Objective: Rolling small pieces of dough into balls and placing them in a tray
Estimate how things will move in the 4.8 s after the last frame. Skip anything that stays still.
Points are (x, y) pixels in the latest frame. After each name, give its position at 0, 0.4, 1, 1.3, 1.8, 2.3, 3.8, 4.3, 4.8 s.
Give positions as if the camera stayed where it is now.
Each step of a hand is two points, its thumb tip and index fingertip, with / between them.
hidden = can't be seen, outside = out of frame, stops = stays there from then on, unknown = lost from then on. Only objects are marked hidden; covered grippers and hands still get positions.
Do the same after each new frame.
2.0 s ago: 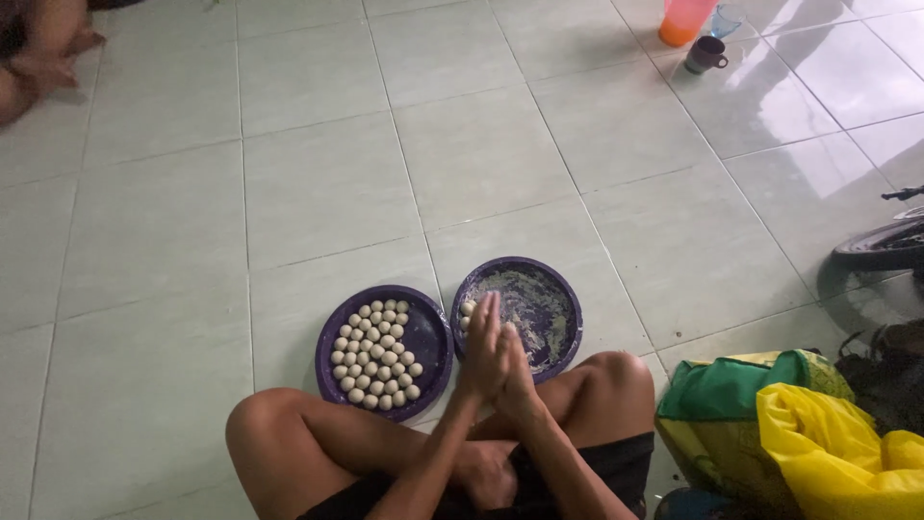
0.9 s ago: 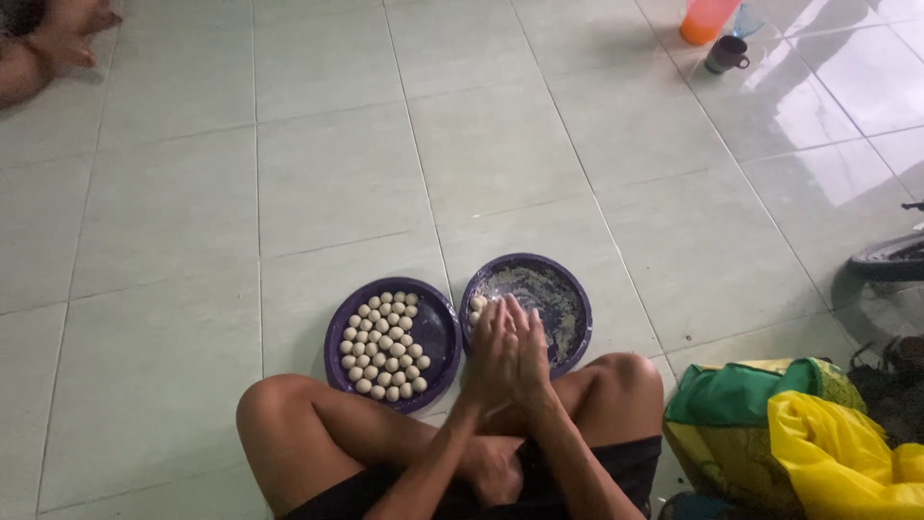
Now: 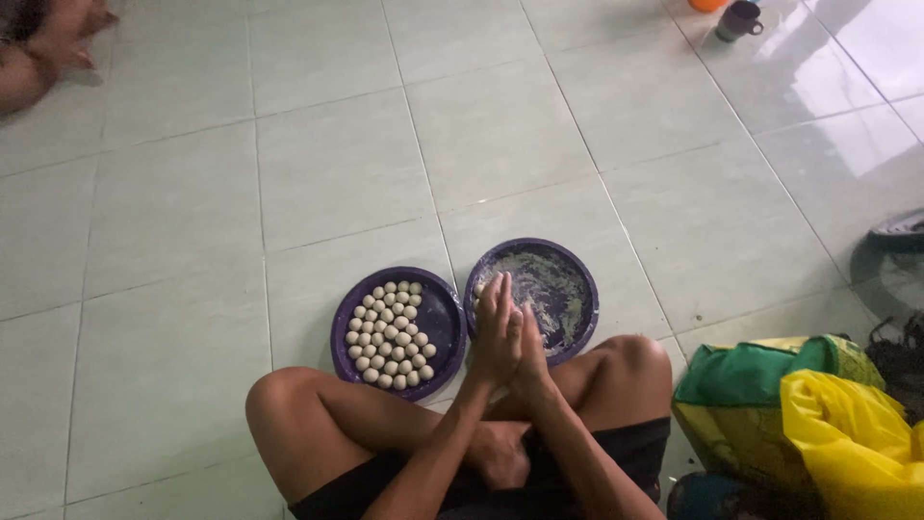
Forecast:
small white dough ball: hidden hidden hidden hidden hidden hidden (529, 330) (524, 351) hidden
left hand: (518, 315)/(510, 277) (509, 316)/(503, 281) (509, 314)/(498, 274) (504, 318)/(497, 275) (497, 316)/(488, 277) (503, 317)/(492, 280) (490, 320)/(496, 310) (505, 327)/(508, 319) (484, 321)/(489, 313)
right hand: (522, 304)/(503, 299) (518, 297)/(501, 293) (510, 308)/(497, 307) (504, 311)/(492, 311) (506, 311)/(496, 313) (497, 298)/(490, 302) (528, 329)/(524, 322) (529, 356)/(524, 347) (514, 342)/(518, 325)

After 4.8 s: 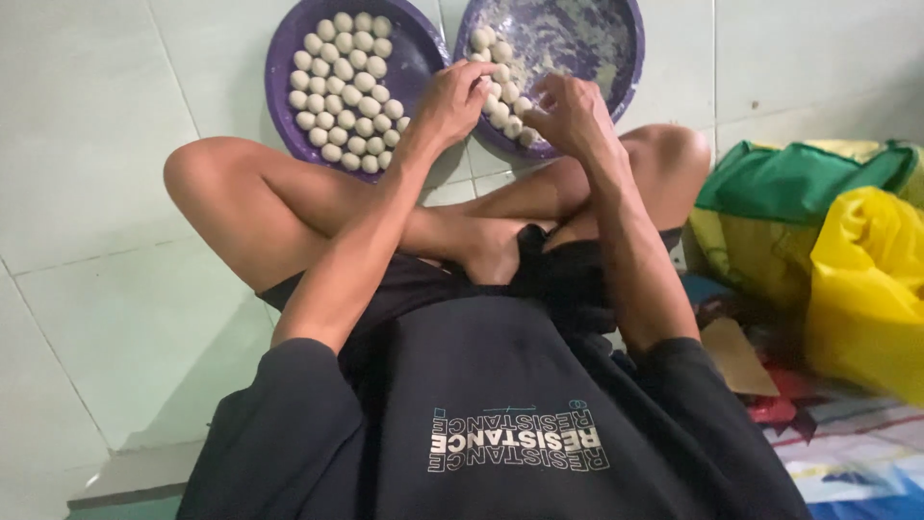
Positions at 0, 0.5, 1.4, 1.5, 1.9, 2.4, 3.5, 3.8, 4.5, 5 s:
left hand: (485, 81)/(493, 68) (368, 75)/(376, 52) (432, 51)/(446, 27) (464, 67)/(475, 34) (512, 62)/(502, 5) (517, 62)/outside (519, 83)/(509, 13) (508, 83)/(496, 10) (522, 72)/(518, 6) (482, 79)/(483, 16)
right hand: (522, 114)/(530, 89) (405, 127)/(410, 130) (461, 66)/(456, 63) (460, 61)/(454, 57) (470, 67)/(461, 62) (484, 69)/(475, 62) (491, 62)/(479, 53) (492, 68)/(479, 56) (516, 53)/(501, 33) (481, 49)/(462, 25)

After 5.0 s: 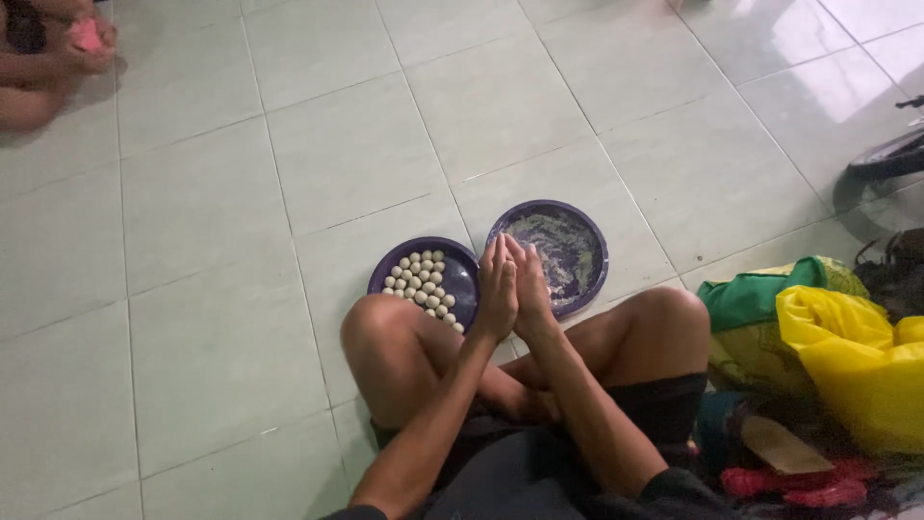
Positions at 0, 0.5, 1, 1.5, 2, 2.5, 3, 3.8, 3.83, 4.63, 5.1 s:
left hand: (510, 267)/(504, 239) (512, 265)/(499, 238) (493, 284)/(476, 252) (511, 281)/(493, 244) (514, 270)/(496, 233) (518, 274)/(503, 236) (504, 268)/(489, 235) (488, 268)/(481, 251) (491, 272)/(487, 256) (493, 274)/(499, 248) (494, 275)/(500, 248)
right hand: (506, 254)/(493, 245) (501, 263)/(485, 257) (489, 292)/(470, 285) (498, 276)/(478, 269) (506, 264)/(485, 255) (510, 262)/(489, 252) (511, 267)/(487, 257) (522, 298)/(513, 282) (527, 295)/(521, 283) (522, 264)/(521, 255) (514, 261)/(514, 257)

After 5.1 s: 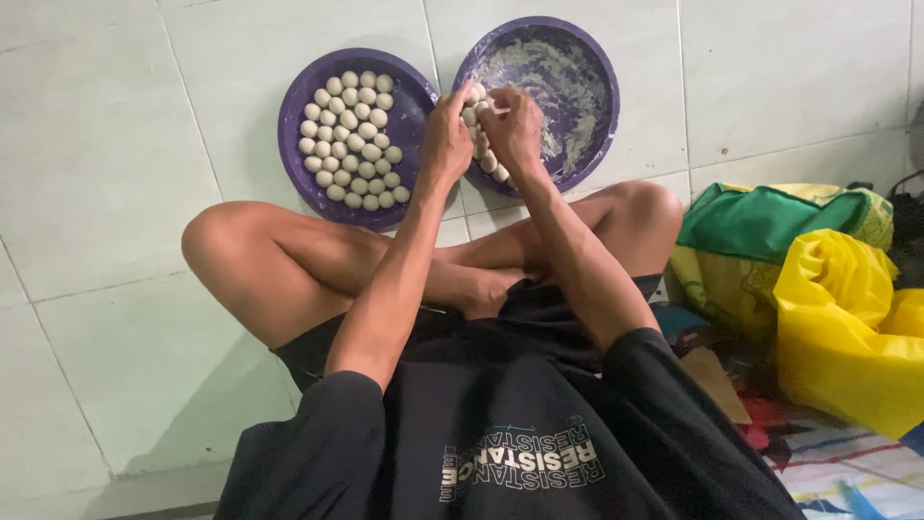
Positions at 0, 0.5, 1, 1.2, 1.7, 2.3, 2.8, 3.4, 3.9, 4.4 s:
small white dough ball: (485, 107) (393, 152) (391, 163) (389, 169) (386, 183) stops
left hand: (454, 120)/(471, 80) (350, 135)/(349, 97) (363, 107)/(365, 97) (411, 105)/(414, 79) (438, 111)/(435, 54) (465, 138)/(449, 68) (449, 134)/(430, 83) (447, 132)/(430, 71) (454, 142)/(432, 80) (432, 132)/(411, 71)
right hand: (485, 107)/(486, 100) (404, 154)/(399, 141) (393, 152)/(395, 148) (423, 135)/(417, 149) (471, 118)/(433, 96) (482, 116)/(447, 86) (472, 113)/(435, 89) (475, 113)/(436, 91) (469, 117)/(429, 99) (457, 123)/(416, 107)

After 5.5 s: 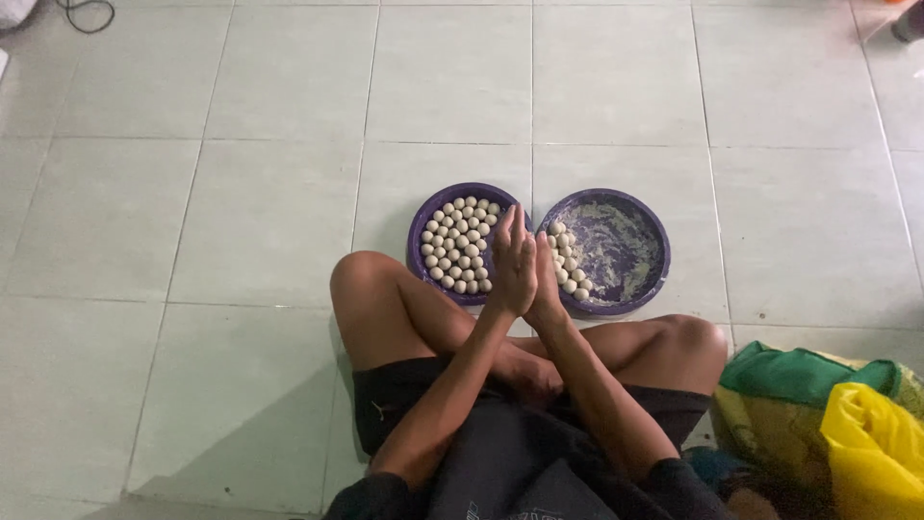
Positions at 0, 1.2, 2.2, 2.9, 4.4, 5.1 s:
small white dough ball: hidden hidden (574, 288) (569, 259) (482, 282) hidden
small white dough ball: hidden hidden (553, 248) (552, 247) hidden (525, 237)
left hand: (528, 243)/(519, 206) (557, 260)/(554, 220) (542, 258)/(543, 241) (547, 255)/(554, 236) (474, 248)/(475, 232) (515, 231)/(521, 219)
right hand: (534, 236)/(505, 225) (567, 249)/(538, 236) (573, 283)/(571, 272) (568, 262)/(572, 253) (486, 295)/(490, 287) (539, 242)/(532, 237)

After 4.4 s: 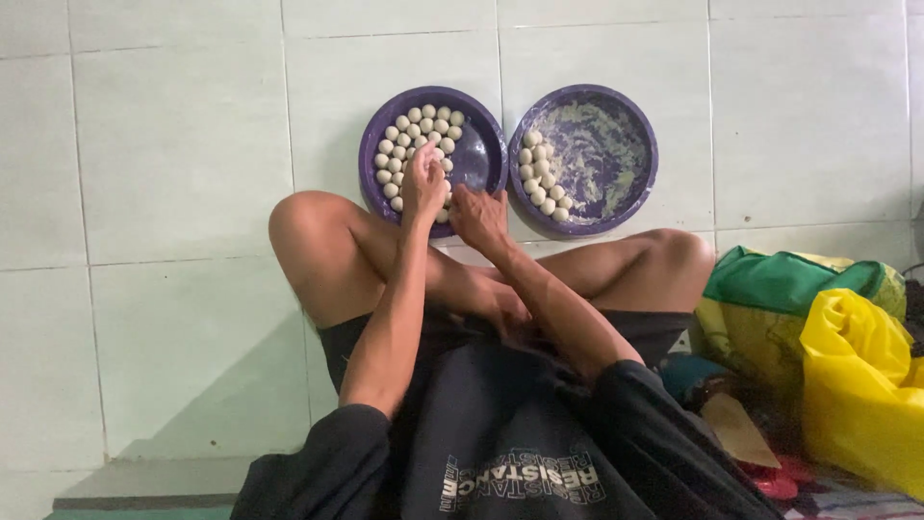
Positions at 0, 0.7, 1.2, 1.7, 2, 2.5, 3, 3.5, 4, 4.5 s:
left hand: (436, 161)/(435, 140) (482, 137)/(488, 120) (526, 137)/(531, 114) (531, 115)/(536, 86) (530, 123)/(534, 92) (532, 128)/(535, 94) (519, 140)/(519, 104) (511, 156)/(508, 113) (513, 143)/(508, 94) (534, 154)/(529, 105)
right hand: (455, 213)/(458, 204) (511, 149)/(502, 142) (550, 127)/(521, 106) (547, 127)/(516, 118) (545, 124)/(520, 113) (550, 137)/(522, 128) (553, 129)/(520, 113) (542, 153)/(518, 138) (547, 143)/(520, 120) (554, 148)/(533, 128)

